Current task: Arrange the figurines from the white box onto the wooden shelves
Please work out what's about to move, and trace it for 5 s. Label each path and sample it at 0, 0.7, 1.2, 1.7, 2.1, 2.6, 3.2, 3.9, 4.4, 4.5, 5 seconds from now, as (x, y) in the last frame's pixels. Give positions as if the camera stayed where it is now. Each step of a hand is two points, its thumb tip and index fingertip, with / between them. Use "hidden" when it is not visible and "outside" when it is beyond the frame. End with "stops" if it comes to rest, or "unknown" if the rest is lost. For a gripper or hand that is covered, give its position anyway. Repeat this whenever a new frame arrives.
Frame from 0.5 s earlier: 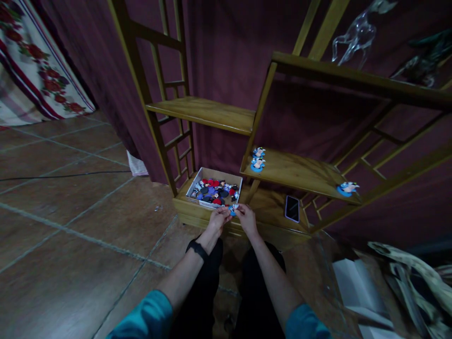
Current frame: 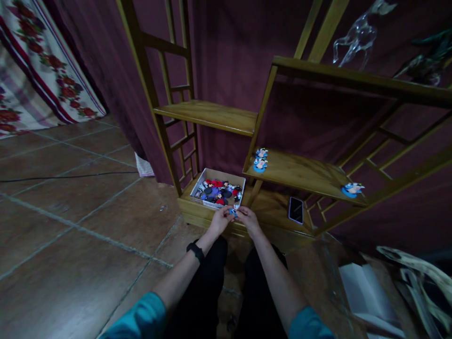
small figurine with a round blue base: (234, 212) (242, 217) (242, 218) (243, 219) (242, 217) (236, 215) stops
left hand: (236, 215)/(235, 208) (236, 225)/(241, 216) (235, 224)/(239, 217) (235, 225)/(242, 219) (238, 226)/(240, 217) (240, 221)/(237, 214) (241, 221)/(238, 213) (240, 221)/(238, 212) (241, 222)/(237, 215) (241, 222)/(238, 215) (237, 216)/(236, 214)
right hand: (236, 212)/(236, 209) (242, 224)/(243, 215) (240, 223)/(241, 215) (241, 223)/(242, 215) (241, 222)/(243, 217) (239, 219)/(239, 216) stops

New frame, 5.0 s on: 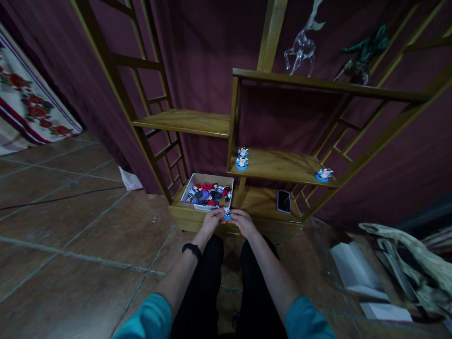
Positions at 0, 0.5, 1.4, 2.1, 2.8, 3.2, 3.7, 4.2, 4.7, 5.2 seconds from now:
small figurine with a round blue base: (227, 215) (227, 215) (228, 214) (230, 216) (236, 220) (237, 221) (235, 220) (233, 217) (233, 216) (232, 213)
left hand: (226, 214)/(226, 213) (226, 215)/(225, 214) (226, 216)/(226, 213) (230, 217)/(230, 213) (229, 224)/(236, 215) (231, 225)/(236, 216) (230, 223)/(235, 216) (232, 217)/(232, 214) stops
right hand: (231, 215)/(231, 212) (230, 215)/(231, 213) (231, 216)/(232, 210) (234, 216)/(233, 211) (238, 220)/(238, 216) (239, 222)/(238, 217) (239, 220)/(239, 215) (237, 215)/(237, 213) stops

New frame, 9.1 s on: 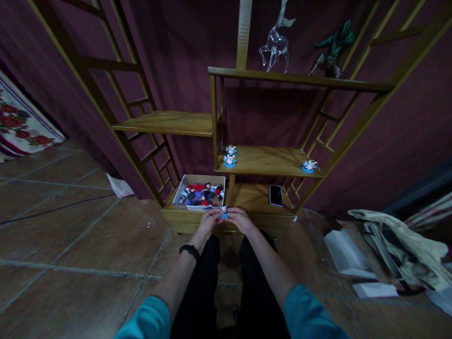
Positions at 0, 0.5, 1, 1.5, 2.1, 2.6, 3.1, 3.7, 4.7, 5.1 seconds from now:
small figurine with a round blue base: (225, 214) (224, 214) (225, 213) (225, 213) (228, 216) (234, 216) (233, 217) (229, 215) (233, 213) (233, 214)
left hand: (223, 214)/(222, 212) (223, 214)/(222, 213) (224, 214)/(224, 211) (227, 218)/(225, 211) (230, 223)/(229, 215) (236, 222)/(234, 214) (237, 224)/(236, 217) (233, 221)/(231, 216) (231, 221)/(231, 210) (233, 220)/(232, 210)
right hand: (227, 214)/(228, 211) (227, 215)/(228, 212) (228, 215)/(228, 212) (229, 215)/(229, 212) (231, 220)/(232, 217) (236, 218)/(237, 216) (237, 220)/(238, 216) (232, 218)/(233, 215) (232, 216)/(232, 211) (234, 215)/(234, 211)

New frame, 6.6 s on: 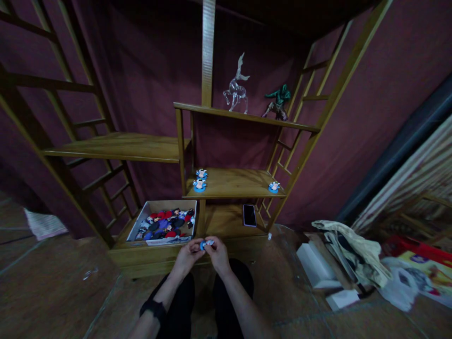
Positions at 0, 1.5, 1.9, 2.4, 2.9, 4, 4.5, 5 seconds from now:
small figurine with a round blue base: (206, 245) (269, 175) stops
right hand: (207, 247)/(206, 240) (269, 175)/(268, 172) (268, 176)/(267, 173) (266, 177)/(266, 172) (270, 187)/(269, 183) (267, 178)/(266, 172) (268, 178)/(266, 175) (267, 178)/(267, 176)

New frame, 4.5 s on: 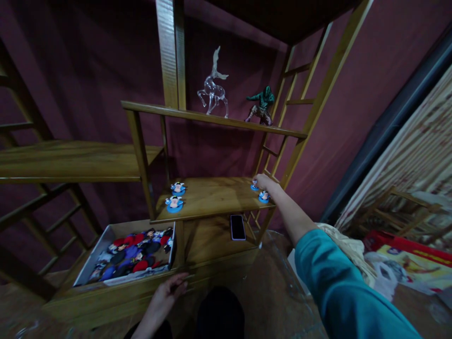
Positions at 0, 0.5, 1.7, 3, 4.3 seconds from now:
left hand: (189, 284)/(190, 277) (188, 284)/(190, 278) (132, 271)/(134, 267) (96, 244)/(95, 239) (139, 253)/(143, 239)
right hand: (256, 187)/(253, 184) (255, 187)/(255, 185) (165, 284)/(164, 280) (142, 257)/(140, 251) (151, 244)/(151, 237)

